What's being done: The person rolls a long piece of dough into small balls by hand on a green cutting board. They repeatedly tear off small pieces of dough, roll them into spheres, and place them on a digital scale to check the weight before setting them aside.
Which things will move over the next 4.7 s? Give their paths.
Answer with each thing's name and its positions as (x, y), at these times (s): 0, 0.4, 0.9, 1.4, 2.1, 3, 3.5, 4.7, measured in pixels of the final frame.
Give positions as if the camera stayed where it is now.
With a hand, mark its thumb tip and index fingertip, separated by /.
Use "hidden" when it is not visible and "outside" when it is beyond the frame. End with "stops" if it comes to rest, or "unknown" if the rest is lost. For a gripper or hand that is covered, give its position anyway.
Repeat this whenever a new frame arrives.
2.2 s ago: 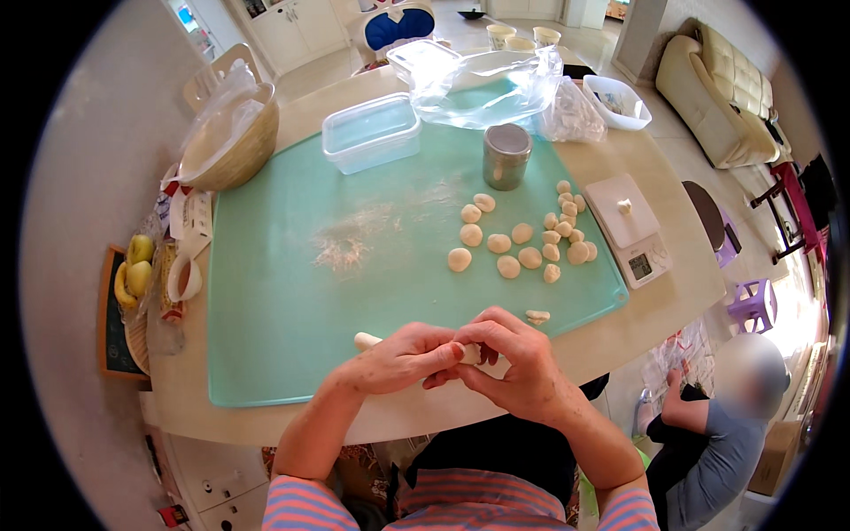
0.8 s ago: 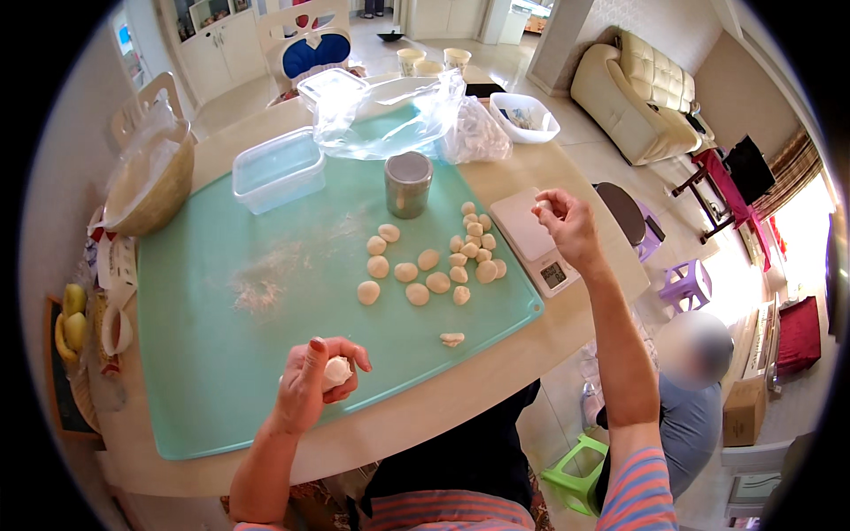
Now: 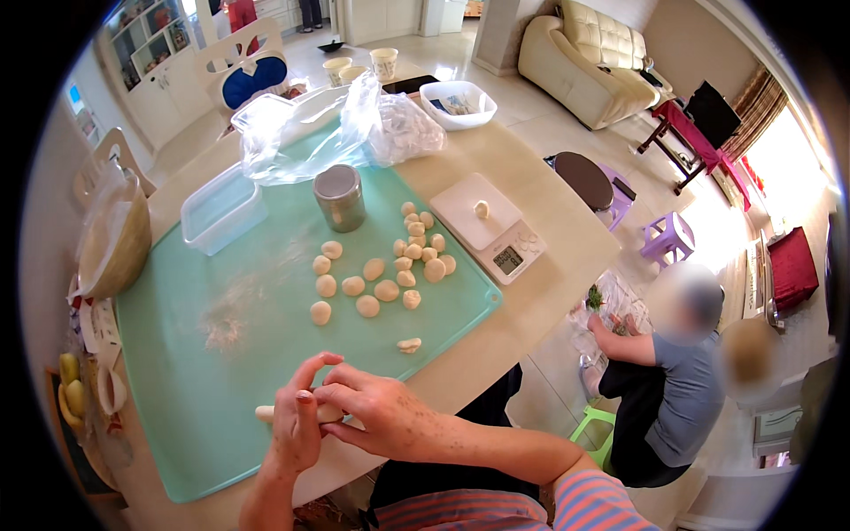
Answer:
long dough roll: (303, 413) (314, 410) (312, 408) (309, 408) (313, 394) (308, 406) (309, 413) (266, 396)
small dough piece: (481, 208) (481, 208) (481, 208) (481, 208) (524, 196) (449, 304) stops
small dough piece: hidden hidden hidden (359, 401) (487, 206) stops
left hand: (302, 387)/(335, 362) (322, 400)/(345, 411) (338, 395)/(367, 403) (339, 395)/(357, 416) (316, 373)/(339, 401) (292, 377)/(334, 359) (312, 384)/(347, 388) (272, 380)/(286, 409)
right hand: (333, 427)/(321, 401) (332, 423)/(316, 399) (345, 422)/(323, 393) (348, 421)/(329, 394) (517, 194)/(512, 189) (344, 439)/(321, 388) (337, 428)/(323, 400) (410, 335)/(406, 325)

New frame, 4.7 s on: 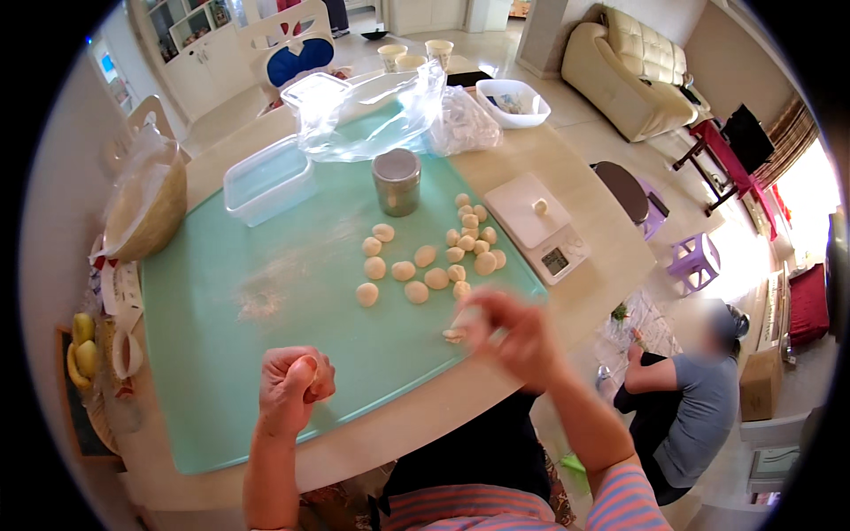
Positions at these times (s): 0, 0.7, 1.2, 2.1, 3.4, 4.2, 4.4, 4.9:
long dough roll: (307, 372) (345, 378) (354, 388) (388, 386) (344, 374) stops
small dough piece: (467, 319) (552, 206) (543, 207) (543, 207) (570, 205) (556, 207) (545, 207) (488, 212)
left hand: (316, 356)/(326, 387) (348, 350)/(383, 358) (351, 369)/(377, 341) (383, 381)/(402, 388) (366, 362)/(381, 375) (361, 369)/(374, 376) (360, 370)/(375, 376) (350, 352)/(373, 374)
right hand: (465, 324)/(462, 314) (551, 208)/(555, 191) (367, 407)/(358, 377) (387, 398)/(373, 376) (571, 206)/(563, 196) (550, 210)/(539, 202) (551, 210)/(540, 201) (500, 221)/(492, 201)

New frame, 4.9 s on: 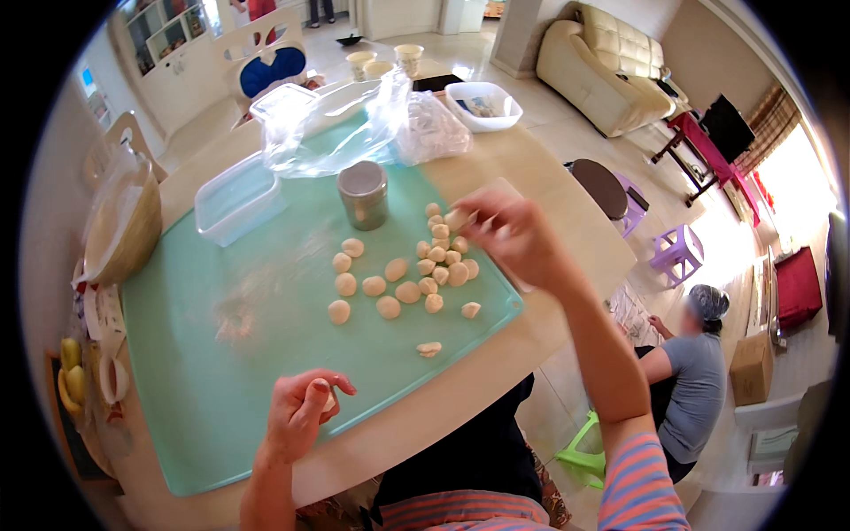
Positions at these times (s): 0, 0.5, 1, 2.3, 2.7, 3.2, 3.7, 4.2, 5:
long dough roll: (324, 398) (320, 403) (347, 402) (314, 394) (317, 397) (326, 405) (360, 397) (353, 402) (307, 394)
small dough piece: (456, 220) (401, 247) stops
small dough piece: (507, 208) (507, 208) (507, 208) (507, 208) (492, 204) (412, 258) stops
small dough piece: hidden hidden hidden (526, 213) (513, 210) (469, 233) stops
left hand: (322, 374)/(349, 393) (296, 373)/(325, 347) (338, 383)/(363, 391) (324, 378)/(346, 386) (307, 375)/(344, 384) (298, 378)/(333, 348) (348, 390)/(370, 399) (345, 393)/(370, 404) (301, 373)/(326, 399)
right hand: (468, 229)/(458, 209) (347, 411)/(327, 358) (346, 416)/(328, 390) (524, 218)/(525, 196) (492, 210)/(494, 193) (342, 426)/(321, 387) (358, 411)/(345, 391) (355, 417)/(338, 393) (526, 228)/(518, 216)

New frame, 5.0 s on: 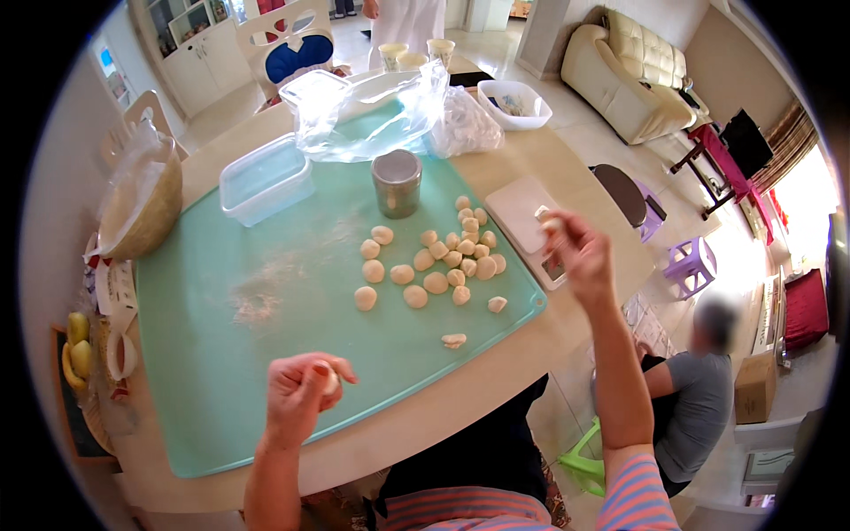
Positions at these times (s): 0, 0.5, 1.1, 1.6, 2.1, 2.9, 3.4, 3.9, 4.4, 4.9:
long dough roll: (327, 380) (330, 378) (348, 391) (358, 395) (375, 391) (331, 377) (339, 375) stops
small dough piece: (551, 227) (548, 197) (532, 210) stops
small dough piece: hidden hidden hidden hidden (382, 390) (545, 288) (589, 293) (595, 295) (602, 292) (604, 293)
left hand: (323, 357)/(345, 385) (337, 358)/(359, 377) (324, 359)/(357, 343) (345, 368)/(372, 368) (371, 381)/(392, 396) (330, 360)/(342, 384) (350, 365)/(364, 378) (354, 373)/(366, 382) stops
right hand: (550, 228)/(543, 216) (548, 209)/(534, 190) (398, 401)/(385, 347) (358, 406)/(351, 381) (376, 403)/(362, 380) (550, 288)/(536, 276) (577, 293)/(568, 277) (579, 291)/(574, 277) (587, 286)/(579, 270) (589, 286)/(582, 270)

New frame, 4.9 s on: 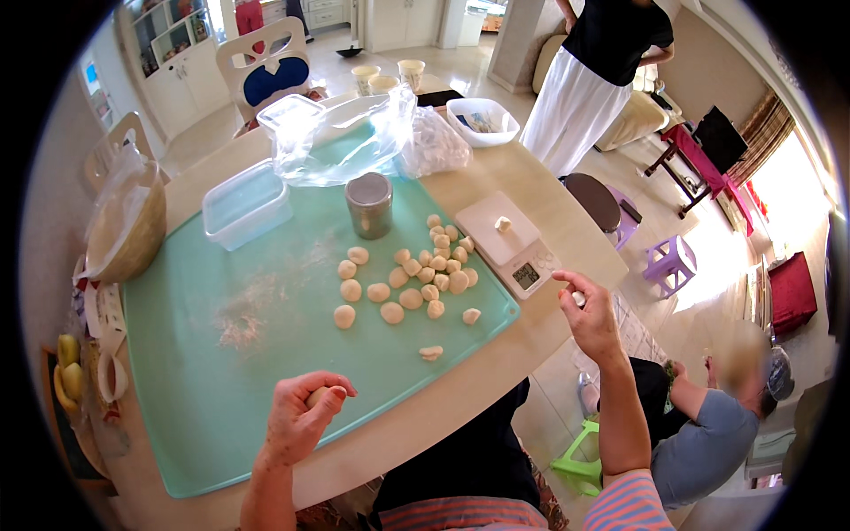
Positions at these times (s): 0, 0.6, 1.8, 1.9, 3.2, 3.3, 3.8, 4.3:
long dough roll: (325, 396) (328, 398) (333, 403) (334, 406) (354, 400) (360, 402) (358, 403) (369, 408)
small dough piece: (576, 299) (571, 290) (496, 222) stops
left hand: (341, 390)/(351, 398) (343, 393)/(352, 399) (326, 372)/(350, 368) (325, 374)/(348, 367) (351, 389)/(354, 422) (356, 387)/(359, 423) (349, 383)/(370, 413) (361, 400)/(380, 419)
right hand: (561, 293)/(554, 278) (551, 281)/(549, 269) (466, 304)/(462, 272) (434, 343)/(428, 303) (519, 280)/(509, 261) (533, 276)/(526, 258) (376, 415)/(361, 374) (372, 420)/(361, 398)

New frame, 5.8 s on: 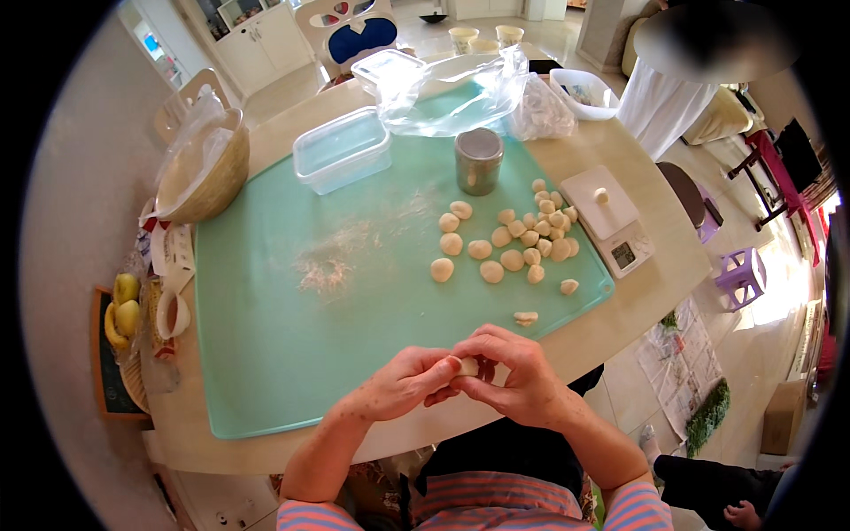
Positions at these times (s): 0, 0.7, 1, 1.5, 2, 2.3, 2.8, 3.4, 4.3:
long dough roll: (462, 366) (448, 364) (394, 345) (415, 349) (429, 355) (429, 363) (433, 367) (439, 368) (460, 362)
small dough piece: (600, 195) (600, 195) (600, 195) (594, 194) (654, 186) hidden hidden hidden hidden
small dough piece: hidden (469, 363) (578, 271) (606, 191) (602, 197) (602, 197) (602, 197) (602, 196) hidden
left hand: (455, 355)/(473, 378) (455, 354)/(460, 374) (405, 328)/(409, 359) (430, 343)/(443, 351) (433, 332)/(456, 343) (425, 334)/(449, 333) (426, 336)/(447, 326) (435, 337)/(458, 333) (451, 349)/(470, 370)
right hand: (460, 381)/(455, 355) (456, 373)/(457, 357) (577, 278)/(567, 269) (590, 197)/(598, 187) (634, 188)/(630, 170) (530, 328)/(527, 295) (439, 390)/(438, 346) (599, 199)/(599, 185) (455, 377)/(447, 350)

